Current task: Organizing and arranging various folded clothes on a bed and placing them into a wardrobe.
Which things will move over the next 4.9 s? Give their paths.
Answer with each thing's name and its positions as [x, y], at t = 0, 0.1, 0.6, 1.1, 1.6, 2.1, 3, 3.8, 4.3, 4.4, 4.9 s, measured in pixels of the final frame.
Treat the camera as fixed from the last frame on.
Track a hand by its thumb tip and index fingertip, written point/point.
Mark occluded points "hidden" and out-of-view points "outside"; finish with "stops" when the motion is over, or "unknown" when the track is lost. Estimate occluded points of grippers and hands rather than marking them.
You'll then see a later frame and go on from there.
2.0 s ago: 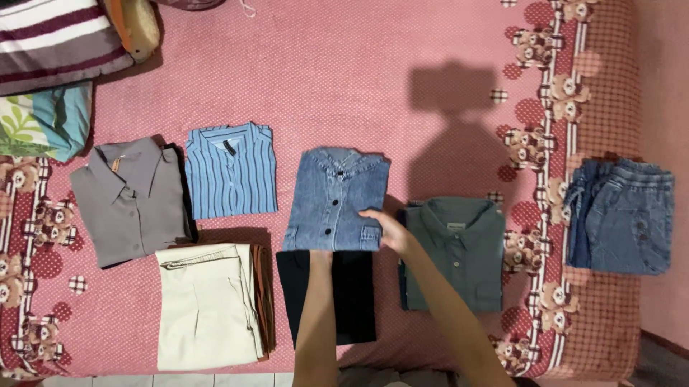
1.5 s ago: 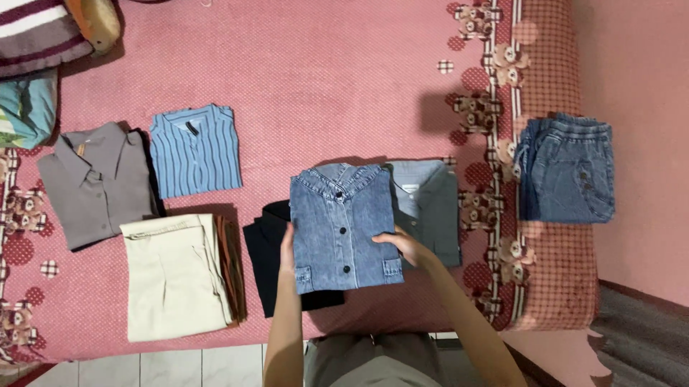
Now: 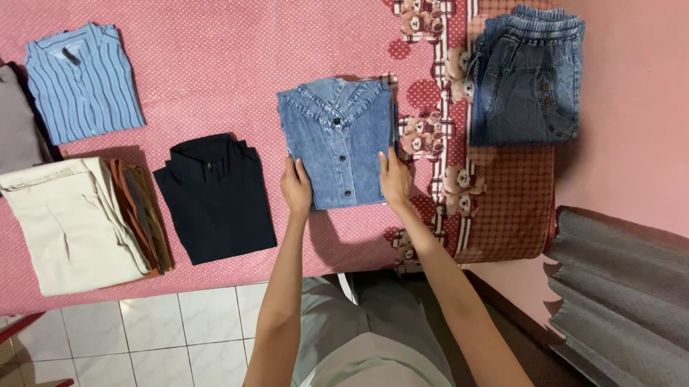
left hand: [297, 159]/[295, 157] [294, 161]/[293, 159] [297, 172]/[294, 173] [292, 137]/[280, 129] [331, 164]/[309, 143] [338, 181]/[322, 158] [334, 126]/[325, 104] [332, 135]/[299, 114] [321, 189]/[294, 177] [321, 200]/[296, 189] [315, 212]/[304, 204]
right hand: [381, 154]/[389, 148] [381, 152]/[390, 147] [384, 158]/[389, 155] [387, 132]/[394, 123] [369, 151]/[382, 127] [353, 180]/[360, 155] [347, 126]/[350, 101] [379, 132]/[399, 113] [390, 164]/[406, 148] [390, 172]/[407, 156] [400, 187]/[407, 179]

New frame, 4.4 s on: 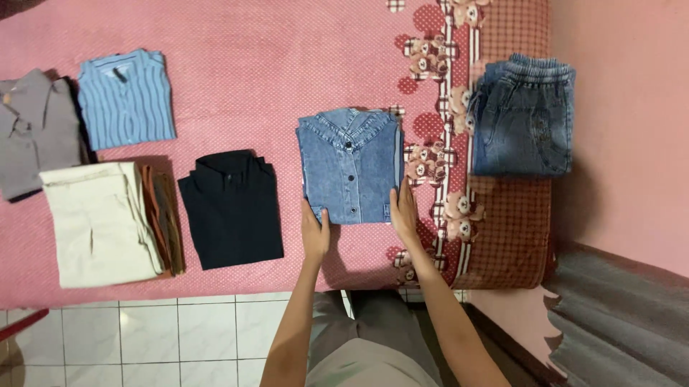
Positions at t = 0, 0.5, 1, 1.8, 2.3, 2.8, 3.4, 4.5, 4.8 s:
folded shirt stack with gray collared shirt on top: [37, 131] [37, 131] [37, 131] [37, 131] [37, 131] [37, 131] [37, 131] [37, 131] [81, 162]
left hand: [325, 210]/[302, 199] [318, 223]/[308, 216] [267, 239]/[260, 232] [166, 256]/[168, 247] [174, 260]/[177, 252] [170, 261]/[172, 255] [159, 263]/[161, 257] [34, 200]/[21, 200] [43, 186]/[49, 189]
right hand: [391, 187]/[407, 174] [400, 202]/[407, 196] [356, 224]/[373, 203] [248, 250]/[254, 228] [248, 244]/[253, 223] [258, 235]/[261, 214] [243, 226]/[244, 205] [91, 157]/[108, 147] [104, 171]/[134, 152]

